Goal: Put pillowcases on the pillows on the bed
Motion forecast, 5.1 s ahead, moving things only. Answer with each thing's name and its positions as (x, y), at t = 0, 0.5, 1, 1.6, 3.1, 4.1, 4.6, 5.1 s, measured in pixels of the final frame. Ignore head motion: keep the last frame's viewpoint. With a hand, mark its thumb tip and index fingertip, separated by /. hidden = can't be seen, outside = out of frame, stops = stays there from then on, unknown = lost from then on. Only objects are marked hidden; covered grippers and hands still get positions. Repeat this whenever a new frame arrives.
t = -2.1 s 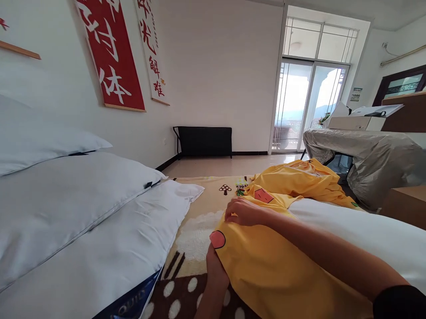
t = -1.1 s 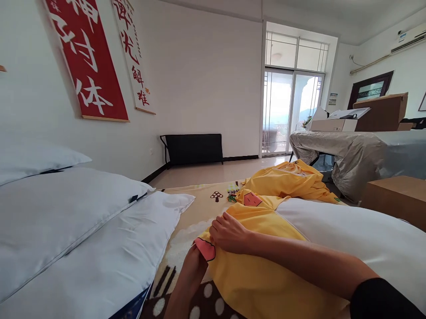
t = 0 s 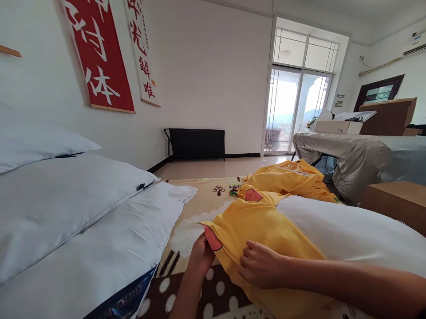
yellow cartoon-print pillowcase: (263, 236) (263, 254) (261, 253) (258, 253) (265, 239) (260, 253) (252, 248) (250, 248)
left hand: (217, 229)/(220, 224) (215, 227)/(215, 223) (216, 231)/(214, 226) (218, 233)/(216, 230) (214, 240)/(213, 240) (215, 241)/(213, 240) (204, 243)/(203, 239) (194, 229)/(203, 234)
right hand: (245, 270)/(248, 271) (222, 218)/(219, 218) (218, 222)/(219, 221) (219, 231)/(220, 229) (225, 261)/(228, 259) (245, 210)/(240, 213) (241, 196)/(242, 197) (244, 193)/(240, 192)

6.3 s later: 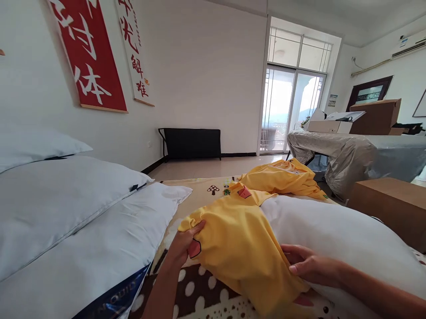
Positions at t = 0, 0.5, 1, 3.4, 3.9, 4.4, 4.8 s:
yellow cartoon-print pillowcase: (241, 243) (250, 219) (242, 228) (232, 222) (239, 220) stops
white pillow with navy band: (329, 241) (355, 242) hidden (339, 249) stops
left hand: (208, 221)/(206, 218) (210, 185)/(211, 184) (195, 217)/(199, 213) (250, 246)/(248, 250) (273, 251)/(269, 272) (272, 263)/(270, 284) (273, 246)/(266, 246)
right hand: (290, 276)/(275, 270) (315, 282)/(311, 279) unknown

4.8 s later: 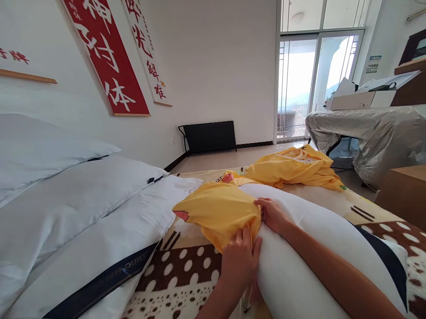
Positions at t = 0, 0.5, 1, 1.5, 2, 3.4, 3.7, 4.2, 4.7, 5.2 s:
yellow cartoon-print pillowcase: (221, 213) (220, 216) (212, 223) (226, 185) (242, 211) (231, 205) (234, 200) (225, 206) (238, 200) (231, 212)
white pillow with navy band: (316, 253) (316, 252) (324, 222) (334, 188) (336, 214) (373, 226) (370, 226) (379, 236) (371, 228) (370, 241)
left hand: (255, 240)/(250, 238) (268, 250)/(266, 257) (260, 247)/(264, 255) (323, 256)/(324, 252) (237, 172)/(230, 172) (264, 138)/(264, 146) (238, 173)/(234, 149) (215, 170)/(212, 182) (226, 168)/(230, 162) (201, 167)/(203, 176)

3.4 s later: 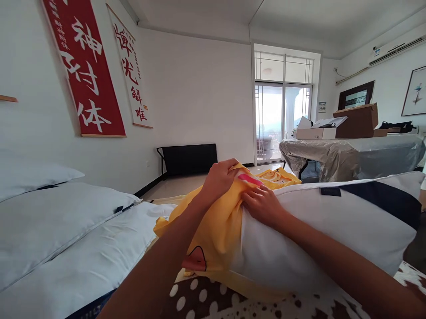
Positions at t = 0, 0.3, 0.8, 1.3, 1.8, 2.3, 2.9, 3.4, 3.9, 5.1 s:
yellow cartoon-print pillowcase: (213, 226) (216, 222) (207, 227) (220, 222) (213, 232) (207, 261) (199, 264) (203, 249) (207, 271) (207, 250)
white pillow with navy band: (319, 232) (315, 231) (321, 238) (320, 234) (314, 242) (314, 261) (309, 263) (304, 253) (308, 257) (304, 248)
left hand: (240, 167)/(241, 173) (220, 196)/(217, 175) (200, 195)/(197, 205) (210, 192)/(213, 187) (188, 193)/(189, 201) (172, 243)/(175, 224) (161, 222)/(174, 216) (183, 216)/(176, 230) (182, 219)/(179, 233) (177, 221)/(178, 230)
right hand: (246, 199)/(246, 202) (260, 201)/(258, 202) (254, 196)/(249, 196) (267, 188)/(261, 183) (259, 212)/(249, 192) (207, 224)/(212, 226) (197, 226)/(190, 237) (211, 197)/(212, 205) (191, 227)/(195, 225) (185, 221)/(198, 223)

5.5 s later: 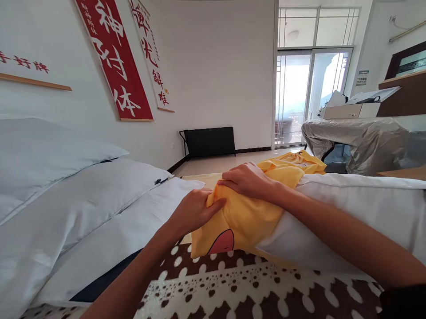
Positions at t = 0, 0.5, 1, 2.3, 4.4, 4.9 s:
yellow cartoon-print pillowcase: (241, 220) (240, 222) (244, 218) (249, 206) (228, 208) (231, 221)
white pillow with navy band: (336, 226) (337, 230) (344, 234) (344, 225) (327, 212) (337, 218)
left hand: (223, 200)/(214, 209) (208, 210)/(210, 211) (216, 203)/(215, 206) (232, 181)/(232, 188) unknown
right hand: (218, 183)/(232, 189) (237, 193)/(239, 187) (256, 173)/(263, 179) (274, 165)/(263, 151) (225, 201)/(234, 212) (237, 186)/(229, 168)

